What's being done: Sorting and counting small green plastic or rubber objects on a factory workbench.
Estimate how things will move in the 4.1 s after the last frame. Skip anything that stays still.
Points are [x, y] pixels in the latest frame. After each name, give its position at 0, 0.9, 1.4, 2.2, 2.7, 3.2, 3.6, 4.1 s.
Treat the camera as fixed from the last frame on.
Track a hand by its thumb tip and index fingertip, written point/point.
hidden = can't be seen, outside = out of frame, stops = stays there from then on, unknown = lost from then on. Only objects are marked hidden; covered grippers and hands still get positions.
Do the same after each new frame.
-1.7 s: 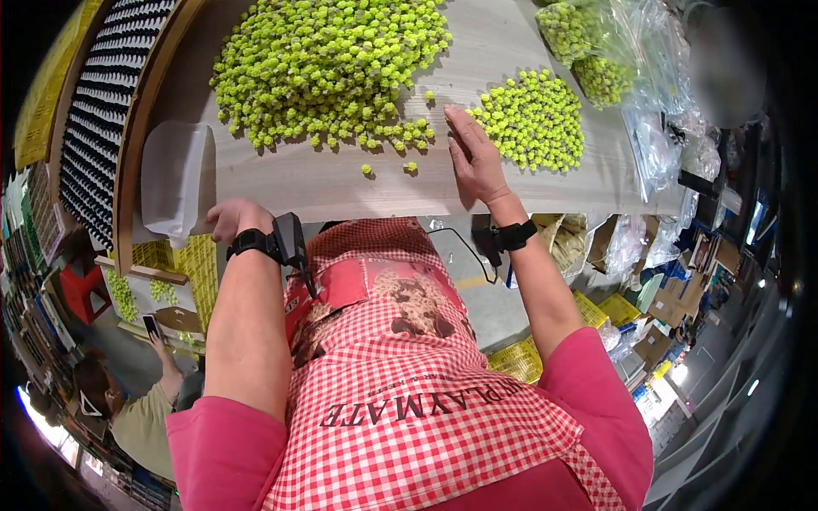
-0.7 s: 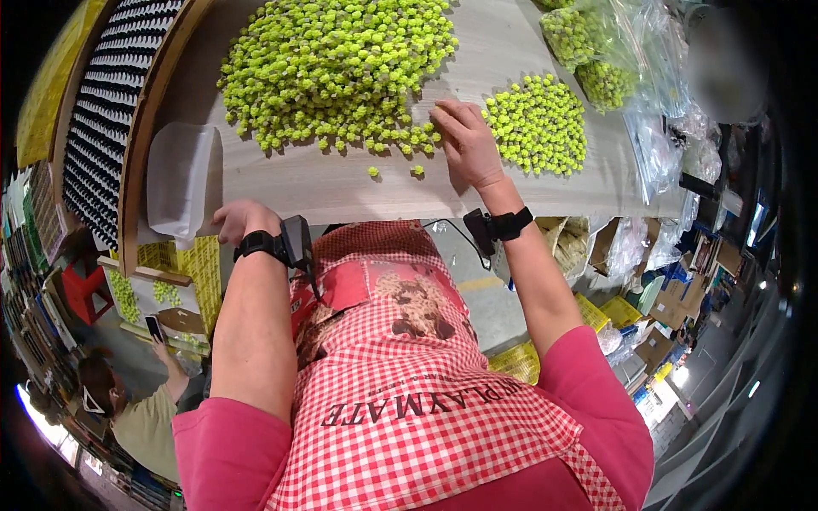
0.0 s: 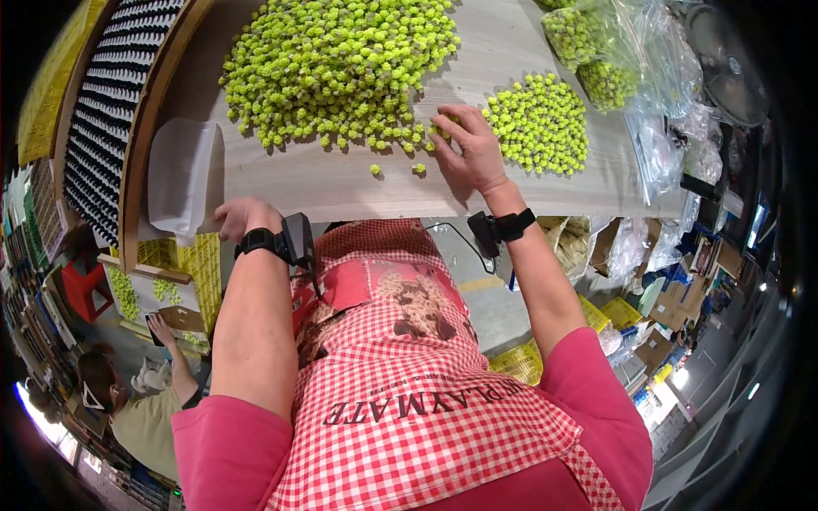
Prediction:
bunch of small green plastic pieces: [432, 135] [427, 139] [469, 127] hidden hidden hidden hidden hidden
right hand: [440, 134]/[440, 120] [418, 145]/[422, 123] [445, 144]/[445, 118] [410, 165]/[400, 141] [424, 164]/[419, 140] [404, 152]/[393, 134] [439, 143]/[437, 132] [390, 169]/[386, 149]

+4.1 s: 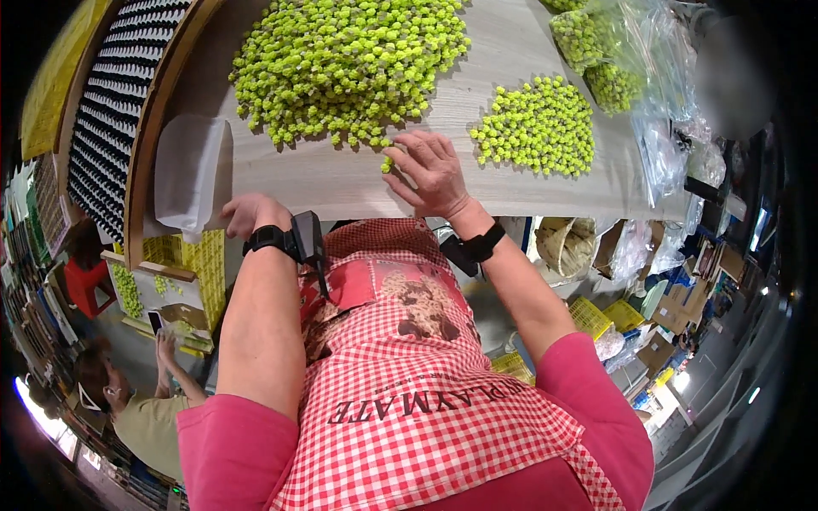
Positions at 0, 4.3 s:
right hand: [400, 168]/[397, 148] [440, 108]/[442, 90]

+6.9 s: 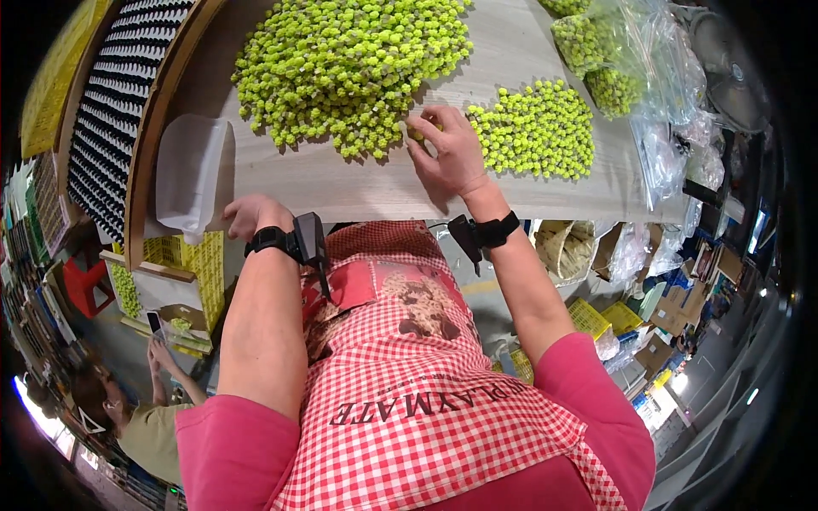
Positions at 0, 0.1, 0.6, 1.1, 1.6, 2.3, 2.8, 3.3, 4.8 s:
bunch of small green plastic pieces: [417, 133] [431, 142] hidden hidden hidden hidden hidden hidden hidden
bunch of small green plastic pieces: hidden hidden hidden hidden [405, 153] [405, 148] [447, 154] [472, 159] hidden
right hand: [413, 143]/[410, 120] [423, 143]/[423, 126] [415, 154]/[402, 129] [401, 180]/[386, 155] [442, 148]/[442, 114] [406, 155]/[405, 135] [441, 152]/[438, 133] [401, 154]/[387, 140] [480, 191]/[476, 175]

